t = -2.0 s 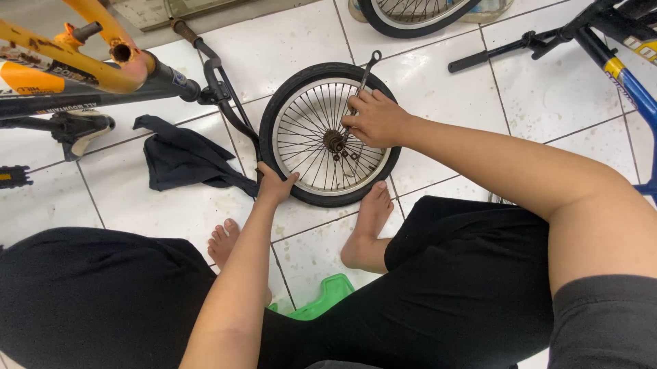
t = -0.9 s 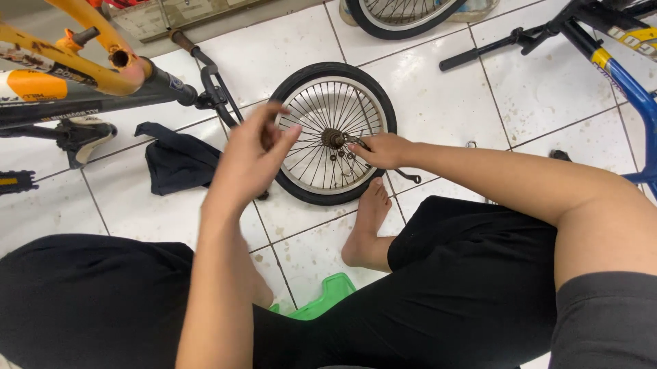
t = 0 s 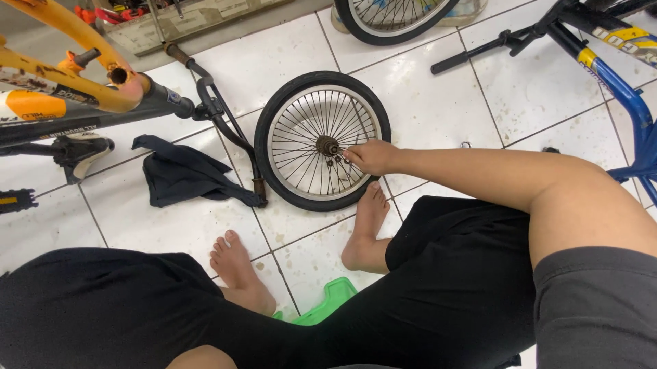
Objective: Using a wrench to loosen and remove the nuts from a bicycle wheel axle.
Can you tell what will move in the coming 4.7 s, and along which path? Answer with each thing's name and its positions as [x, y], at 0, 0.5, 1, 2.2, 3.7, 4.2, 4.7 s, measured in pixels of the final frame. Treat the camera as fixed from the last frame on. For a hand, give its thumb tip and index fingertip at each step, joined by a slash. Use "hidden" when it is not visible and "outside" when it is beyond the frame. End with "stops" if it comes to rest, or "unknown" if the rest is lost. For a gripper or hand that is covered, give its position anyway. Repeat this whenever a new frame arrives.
metal combination wrench: [368, 160] [375, 135] [363, 101] [372, 112] [367, 150] [370, 99] [372, 155]
left hand: [236, 139]/[225, 130] [195, 178]/[191, 171] [49, 283]/[132, 232] [308, 194]/[280, 188] [312, 196]/[271, 178] stops
right hand: [345, 153]/[350, 159] [346, 147]/[356, 147] [341, 141]/[351, 128] [346, 135]/[356, 125] [347, 148]/[360, 157] [344, 133]/[366, 127] [341, 149]/[347, 153]

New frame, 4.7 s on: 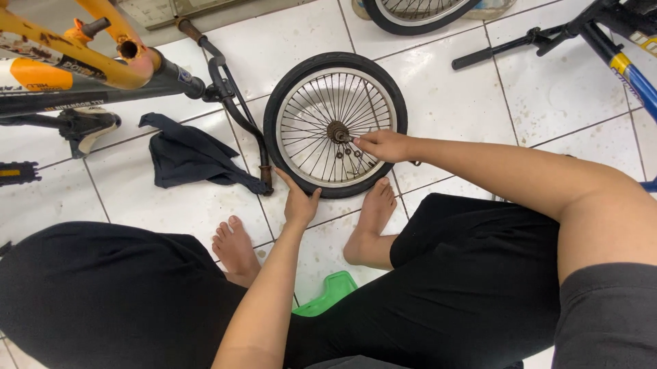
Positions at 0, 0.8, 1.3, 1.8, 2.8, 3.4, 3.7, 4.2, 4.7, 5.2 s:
metal combination wrench: [383, 150] [379, 158] [386, 111] [383, 140] [382, 101] [376, 157] [376, 160] [377, 166] [384, 110] [384, 139]
right hand: [352, 142]/[357, 146] [359, 146]/[370, 163] [356, 133]/[371, 131] [359, 139]/[372, 147] [353, 121]/[363, 119] [361, 146]/[368, 161] [361, 150]/[368, 164] [358, 151]/[364, 166] [360, 127]/[365, 124] [366, 141]/[363, 143]

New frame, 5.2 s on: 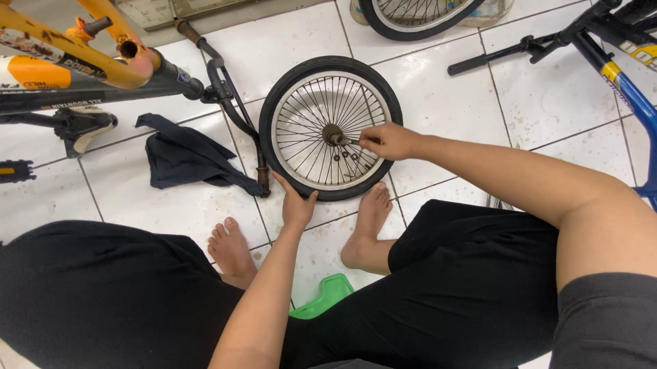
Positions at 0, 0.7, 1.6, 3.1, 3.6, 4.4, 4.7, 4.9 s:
metal combination wrench: [382, 144] [377, 165] [365, 178] [367, 177] [384, 112] [367, 177] [374, 173] [386, 141]
right hand: [365, 145]/[362, 147] [364, 153]/[364, 161] [357, 157]/[357, 168] [359, 159]/[356, 165] [364, 129]/[366, 128] [361, 161]/[360, 166] [360, 159]/[361, 165] [366, 141]/[373, 145]

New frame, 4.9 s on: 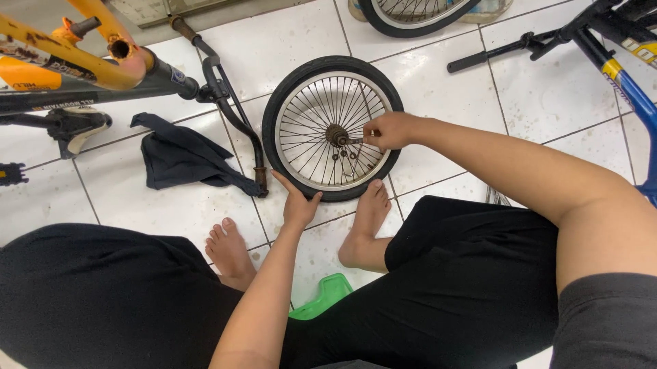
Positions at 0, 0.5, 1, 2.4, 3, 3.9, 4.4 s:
metal combination wrench: [385, 138] [384, 132] [367, 172] [373, 168] [372, 171] [384, 143] [374, 168]
right hand: [365, 138]/[371, 142] [366, 135]/[365, 140] [358, 157]/[357, 162] [365, 160]/[363, 164] [360, 159]/[358, 162] [369, 146]/[367, 147] [363, 157]/[364, 166]

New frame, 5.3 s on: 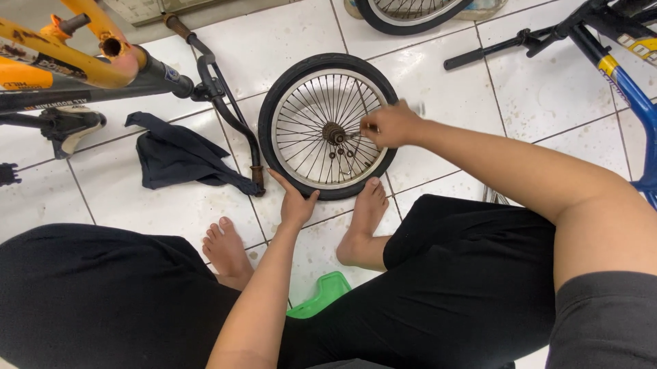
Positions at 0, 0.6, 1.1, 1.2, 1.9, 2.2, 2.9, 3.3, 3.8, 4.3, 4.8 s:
metal combination wrench: [384, 123] [378, 151] [369, 171] [373, 165] [382, 127] [371, 166] [345, 184] [354, 180] [385, 117] [380, 144] [355, 182]
right hand: [367, 132]/[366, 131] [367, 149]/[362, 150] [359, 157]/[354, 159] [363, 154]/[358, 153] [366, 132]/[364, 132] [361, 154]/[362, 159] [345, 161]/[343, 166] [349, 161]/[348, 163] [360, 130]/[362, 131] [357, 147]/[353, 149] [351, 165]/[351, 168]

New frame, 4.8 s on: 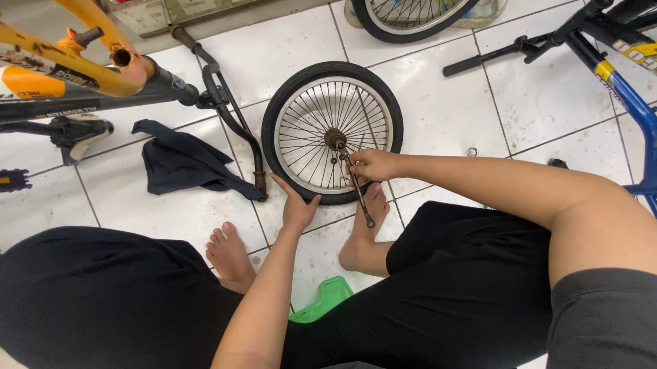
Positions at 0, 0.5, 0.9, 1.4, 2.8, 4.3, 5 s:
metal combination wrench: [356, 186] [362, 180] [372, 173] [381, 120] [360, 182] stops
right hand: [353, 169]/[353, 172] [357, 164]/[357, 167] [360, 161]/[360, 165] [363, 132]/[361, 134] [354, 160]/[357, 169] [360, 165]/[362, 170] [356, 165]/[360, 172]

